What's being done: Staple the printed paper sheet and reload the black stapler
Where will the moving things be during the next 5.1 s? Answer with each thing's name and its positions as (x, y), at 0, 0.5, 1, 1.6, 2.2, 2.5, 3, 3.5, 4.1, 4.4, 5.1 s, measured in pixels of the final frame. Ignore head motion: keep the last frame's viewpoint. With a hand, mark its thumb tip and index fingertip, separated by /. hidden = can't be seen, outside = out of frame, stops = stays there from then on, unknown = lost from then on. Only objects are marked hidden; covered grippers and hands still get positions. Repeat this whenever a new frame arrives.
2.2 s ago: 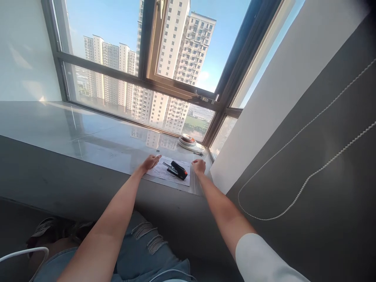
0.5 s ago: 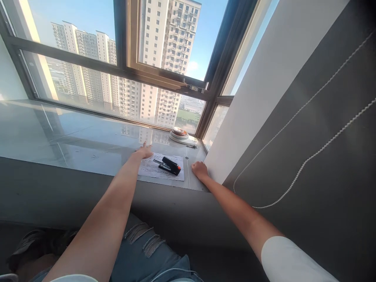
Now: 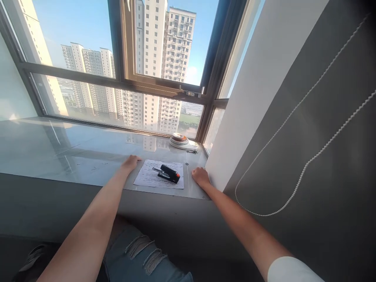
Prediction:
small staple strip: (141, 160) (150, 163) (149, 162) hidden hidden hidden hidden hidden hidden hidden hidden
left hand: (139, 161)/(141, 161) (151, 166)/(154, 165) (150, 163)/(154, 162) (151, 168)/(157, 165) (154, 171)/(158, 171) (154, 170)/(157, 170) (153, 169)/(157, 168) (155, 170)/(157, 169) (154, 170)/(157, 169) (154, 169)/(157, 170) (153, 166)/(156, 167)
right hand: (194, 170)/(195, 175) (194, 170)/(194, 174) (193, 170)/(193, 174) (165, 175)/(168, 170) (167, 177)/(168, 173) stops

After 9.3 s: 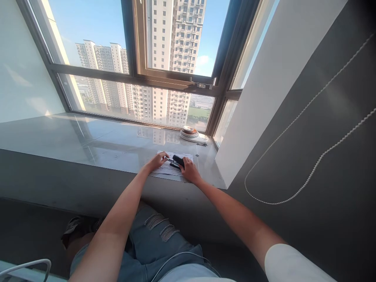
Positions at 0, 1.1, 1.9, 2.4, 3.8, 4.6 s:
black stapler: (177, 161) (178, 162) (178, 162) (179, 161) (200, 161) (198, 162)
left hand: (168, 159)/(169, 159) (167, 159)/(168, 154) (173, 160)/(172, 160) (164, 160)/(161, 155) (161, 161)/(161, 157) (159, 160)/(159, 154)
right hand: (180, 165)/(181, 162) (181, 165)/(181, 162) (180, 164)/(180, 162) (181, 165)/(181, 160) (202, 163)/(201, 156) (197, 163)/(199, 157)

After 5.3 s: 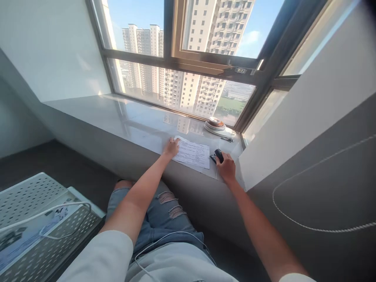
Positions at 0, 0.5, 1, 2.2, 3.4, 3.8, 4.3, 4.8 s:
printed paper sheet: (191, 154) (188, 154) (188, 151) (181, 148) (187, 150) stops
left hand: (178, 146)/(179, 140) (189, 140)/(188, 139) (195, 138)/(197, 137) (194, 151)/(187, 143) (196, 154)/(195, 150) stops
right hand: (217, 157)/(220, 152) (216, 156)/(220, 153) (216, 155)/(220, 152) (216, 154)/(218, 150) (218, 155)/(218, 149) (217, 155)/(215, 147) (217, 156)/(211, 149) (221, 159)/(215, 147)

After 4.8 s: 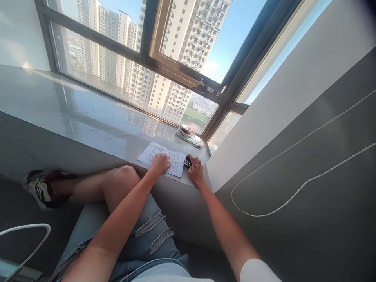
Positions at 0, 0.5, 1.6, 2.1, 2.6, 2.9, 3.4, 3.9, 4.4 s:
black stapler: (189, 161) (193, 157) (183, 163) (160, 151) (146, 147) (150, 149) (174, 159) (174, 156) (169, 159)
printed paper sheet: (162, 159) (165, 162) (174, 165) (148, 152) (130, 149) (134, 153) (163, 161) stops
left hand: (168, 162)/(171, 158) (168, 161)/(172, 161) (157, 160)/(161, 161) (153, 160)/(158, 161) (152, 162)/(156, 162) (152, 162)/(156, 162) (158, 165)/(164, 164) (162, 168)/(165, 166) (160, 167)/(161, 166)
right hand: (194, 167)/(189, 155) (193, 161)/(195, 155) (184, 157)/(184, 157) (163, 147)/(162, 144) (150, 144)/(149, 138) (153, 146)/(154, 142) (176, 155)/(175, 150) (172, 158)/(174, 155) (167, 161)/(169, 155)

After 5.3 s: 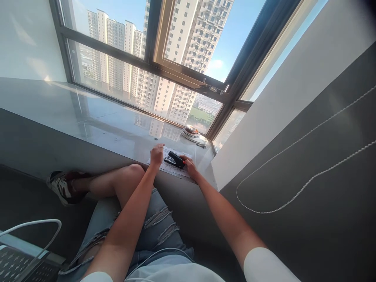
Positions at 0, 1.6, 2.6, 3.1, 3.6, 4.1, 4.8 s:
left hand: (162, 148)/(166, 148) (164, 148)/(162, 147) (170, 153)/(171, 155) (165, 149)/(166, 149) (175, 157)/(175, 157) (181, 164)/(179, 166) (177, 160)/(177, 165)
right hand: (186, 163)/(178, 159) (181, 163)/(180, 156) (189, 165)/(182, 157) (182, 162)/(183, 159) (176, 166)/(179, 160) (181, 167)/(177, 165) (200, 155)/(199, 156)

